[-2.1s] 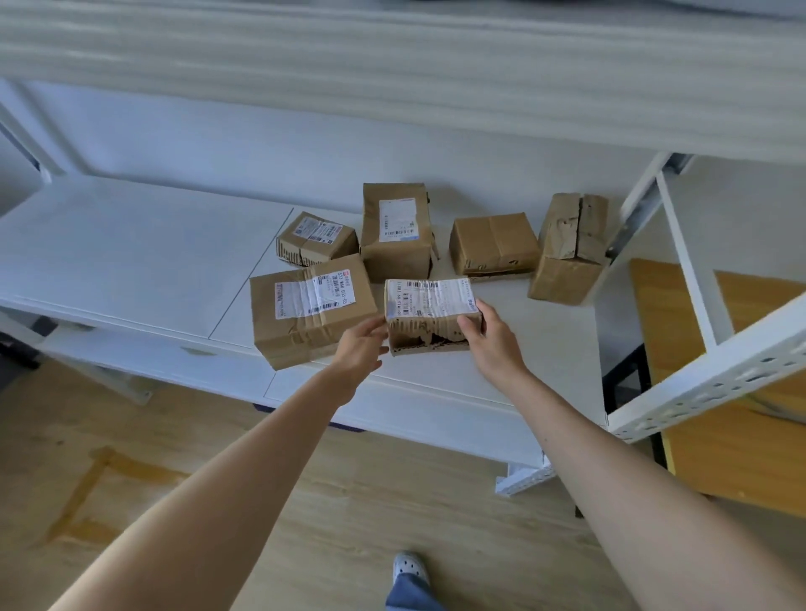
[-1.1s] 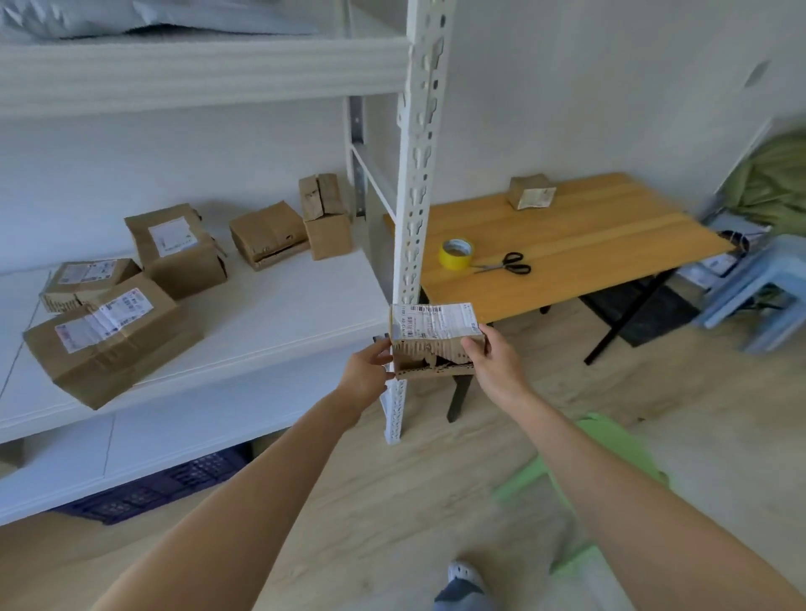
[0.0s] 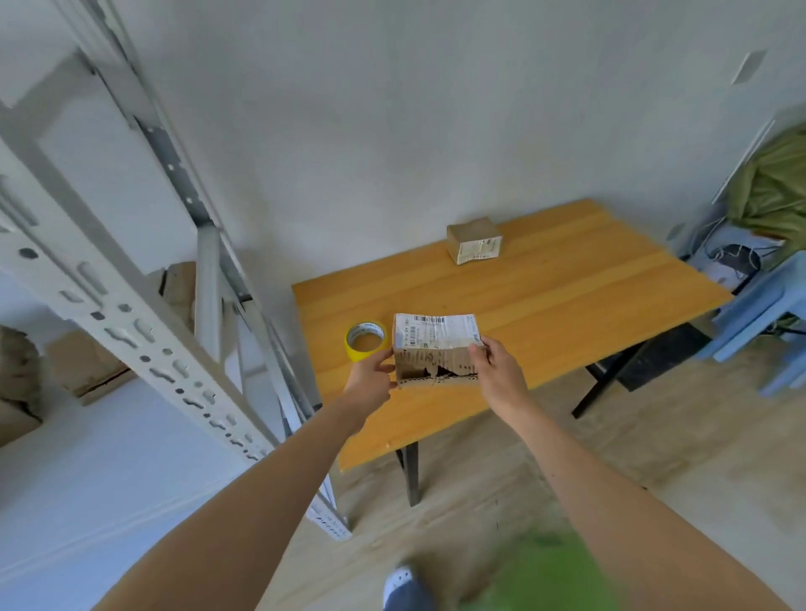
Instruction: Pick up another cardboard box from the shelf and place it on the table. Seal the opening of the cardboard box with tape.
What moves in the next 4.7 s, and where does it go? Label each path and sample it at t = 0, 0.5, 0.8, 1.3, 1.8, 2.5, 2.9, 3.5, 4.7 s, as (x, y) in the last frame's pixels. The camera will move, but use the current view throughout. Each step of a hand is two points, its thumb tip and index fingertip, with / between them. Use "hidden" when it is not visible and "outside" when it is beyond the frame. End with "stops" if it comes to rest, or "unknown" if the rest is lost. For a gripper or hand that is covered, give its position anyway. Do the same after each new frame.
small torn cardboard box with white label: (436, 349) (416, 295) (406, 281) (415, 271) (411, 269) stops
left hand: (383, 380)/(392, 348) (375, 318)/(383, 297) (363, 304)/(376, 290) (394, 287)/(381, 275) (403, 280)/(375, 262) (404, 282)/(391, 263) (404, 281)/(394, 262) (404, 280)/(381, 257) (385, 347)/(356, 317)
right hand: (471, 340)/(477, 333) (446, 287)/(450, 284) (431, 270)/(432, 269) (433, 247)/(438, 260) (421, 258)/(426, 255) (425, 280)/(418, 258) (421, 275)/(412, 250) (423, 288)/(413, 253) (374, 329)/(376, 323)

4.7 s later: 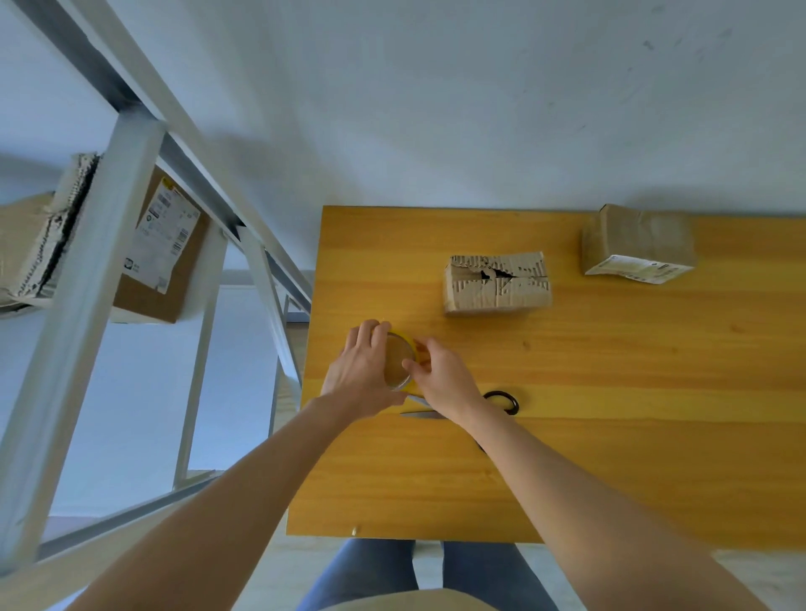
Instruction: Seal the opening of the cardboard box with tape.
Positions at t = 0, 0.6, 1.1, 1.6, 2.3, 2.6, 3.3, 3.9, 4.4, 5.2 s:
yellow roll of packing tape: (393, 360) (406, 333) (401, 320) (396, 336) (392, 329) (393, 330) (392, 294) (400, 290) stops
left hand: (407, 390)/(386, 319) (408, 341)/(389, 330) (421, 359)/(389, 325) (409, 329)/(403, 331) (410, 321)/(381, 331) (415, 315)/(368, 315) (437, 274)/(384, 272) (434, 265)/(392, 277) (439, 270)/(394, 276) (440, 273)/(396, 275)
right hand: (402, 357)/(413, 335) (429, 336)/(416, 291) (414, 290)/(412, 290) (424, 299)/(416, 298) (440, 299)/(441, 301) (477, 296)/(480, 296) (573, 257)/(576, 258) (564, 268)/(571, 266) (559, 265)/(563, 270) (548, 260)/(545, 275)

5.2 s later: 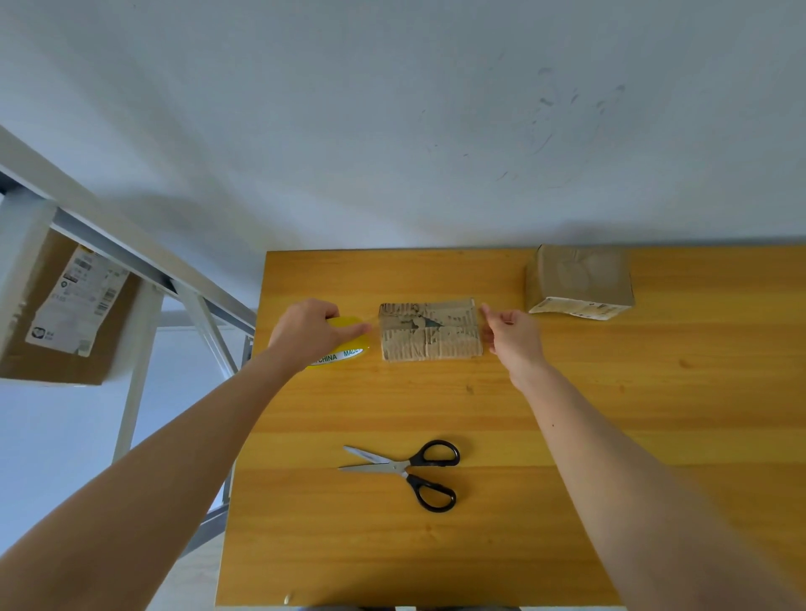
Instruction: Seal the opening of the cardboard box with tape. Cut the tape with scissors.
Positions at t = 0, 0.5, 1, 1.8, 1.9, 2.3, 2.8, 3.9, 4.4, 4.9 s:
yellow roll of packing tape: (335, 341) (345, 336) (343, 342) (351, 349) (352, 350) (352, 349) (351, 354) (331, 351) stops
black-handled scissors: (407, 467) (407, 467) (407, 467) (407, 467) (407, 467) (407, 467) (407, 467) (407, 467) (406, 450) (381, 400)
left hand: (370, 323)/(322, 329) (379, 317)/(332, 320) (379, 323)/(330, 326) (384, 325)/(337, 334) (384, 326)/(337, 333) (384, 324)/(339, 336) (363, 335)/(336, 346) (354, 339)/(355, 330) stops
right hand: (484, 303)/(483, 317) (484, 307)/(479, 312) (499, 301)/(494, 295) (447, 315)/(467, 280) (431, 323)/(452, 283) (382, 347)/(398, 304) (389, 357)/(387, 310) (430, 478)/(439, 455) (413, 473)/(426, 450) (357, 407)/(383, 432)

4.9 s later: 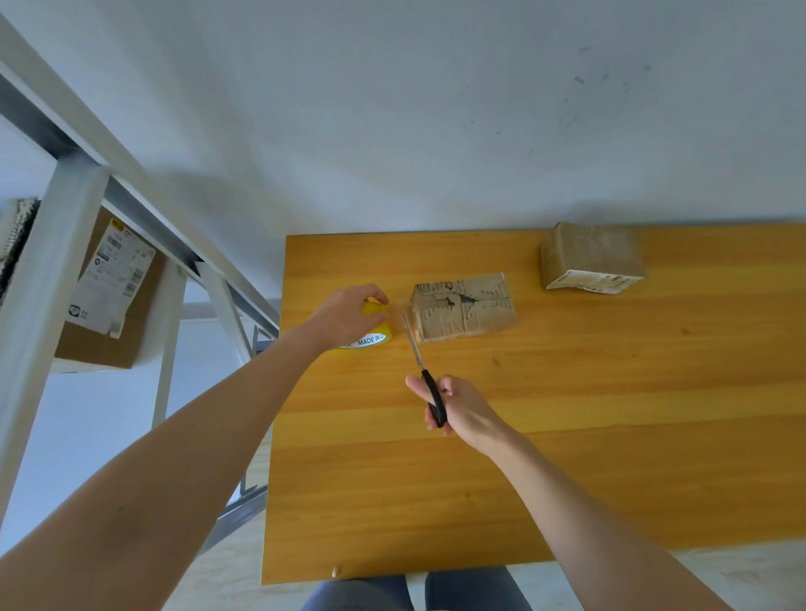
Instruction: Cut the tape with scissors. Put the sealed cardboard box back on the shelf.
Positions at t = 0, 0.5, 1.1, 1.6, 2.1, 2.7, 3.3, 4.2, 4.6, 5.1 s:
yellow roll of packing tape: (366, 326) (370, 326) (334, 301) (313, 306) (341, 292) (347, 326) (374, 336) (398, 332) (383, 305) (373, 307)
black-handled scissors: (423, 370) (421, 353) (420, 353) (425, 348) (430, 373) (431, 385) stops
left hand: (387, 312)/(388, 303) (386, 312)/(388, 302) (381, 301)/(388, 289) (370, 286)/(365, 280) (426, 280)/(393, 271) (363, 290)/(366, 288) (397, 290)/(400, 297) (410, 301)/(369, 310) (427, 287)/(371, 287) (409, 284)/(367, 296)
right hand: (405, 375)/(424, 402) (403, 354)/(428, 379) (404, 358)/(432, 386) (407, 355)/(448, 384) (421, 383)/(452, 384) (443, 395)/(451, 374) (402, 306)/(415, 295) (484, 270)/(481, 280) (499, 255)/(498, 268) (479, 260)/(482, 261)

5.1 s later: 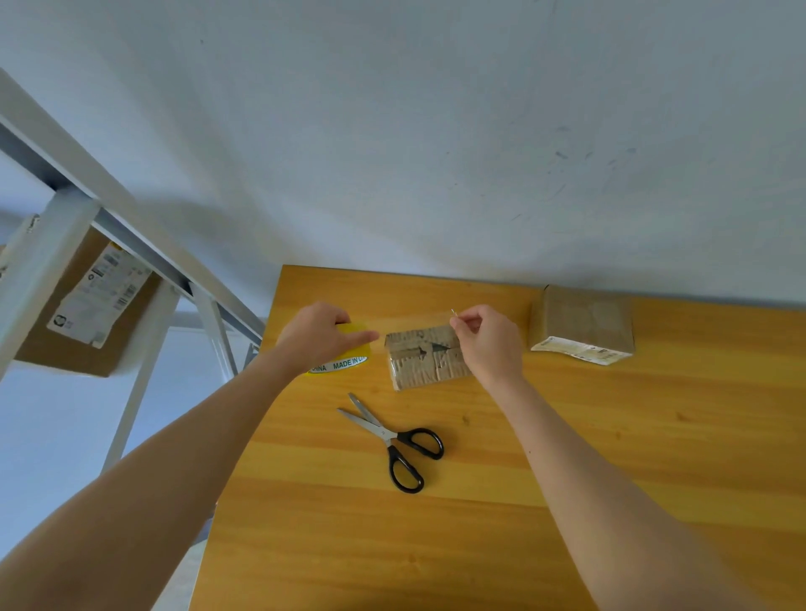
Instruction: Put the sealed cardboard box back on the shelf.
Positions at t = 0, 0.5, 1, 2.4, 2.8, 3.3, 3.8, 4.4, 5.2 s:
yellow roll of packing tape: (338, 350) (331, 349) (334, 351) (335, 362) (339, 361) (333, 353) (331, 359) stops
black-handled scissors: (393, 438) (393, 438) (393, 438) (393, 438) (393, 438) (393, 438) (393, 438) (395, 446) (376, 398)
left hand: (379, 331)/(334, 339) (372, 332)/(325, 337) (373, 332)/(329, 337) (374, 340)/(329, 344) (375, 334)/(337, 347) (357, 345)/(358, 334) stops
right hand: (455, 314)/(460, 315) (446, 315)/(454, 318) (440, 315)/(459, 301) (404, 350)/(426, 326) (377, 372)/(387, 326) (387, 369)/(388, 325) (401, 416)/(407, 393) (409, 468)/(425, 440) (352, 399)/(379, 437)

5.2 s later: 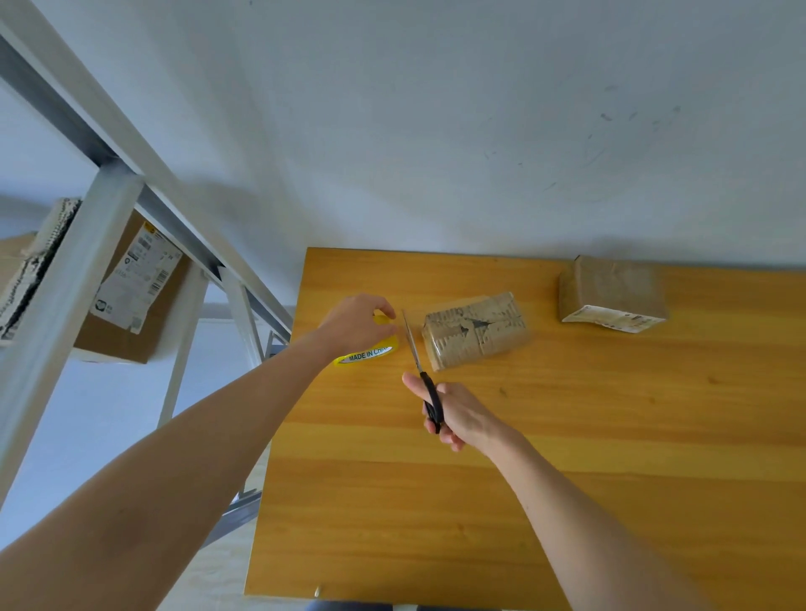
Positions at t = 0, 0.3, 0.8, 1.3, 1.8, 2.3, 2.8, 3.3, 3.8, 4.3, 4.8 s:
small torn cardboard box with white label: (475, 330) (475, 330) (475, 330) (471, 319) (470, 315) (460, 301) (467, 300) (467, 300) (451, 290) (468, 295) (469, 310)
yellow roll of packing tape: (366, 341) (369, 339) (326, 308) (353, 301) (351, 299) (362, 294) (382, 301) (380, 316) (379, 329) (369, 339) (360, 349)
black-handled scissors: (422, 372) (422, 362) (431, 371) (431, 369) (436, 367) (439, 402) (432, 389) stops
left hand: (398, 323)/(394, 316) (398, 323)/(394, 314) (383, 297)/(382, 285) (445, 319)/(410, 282) (439, 315)/(406, 272) (452, 314)/(419, 265) (443, 295)/(412, 271) (396, 302)/(383, 297) (389, 313)/(379, 307) (395, 319)/(390, 313) (417, 319)/(413, 315)
right hand: (400, 373)/(426, 410) (401, 362)/(427, 402) (411, 373)/(448, 413) (410, 373)/(453, 403) (410, 367)/(441, 409) (419, 416)/(464, 424) (440, 407)/(462, 376) (440, 393)/(461, 385) (442, 337)/(447, 312) (426, 319)/(448, 284) (428, 335)/(444, 283)

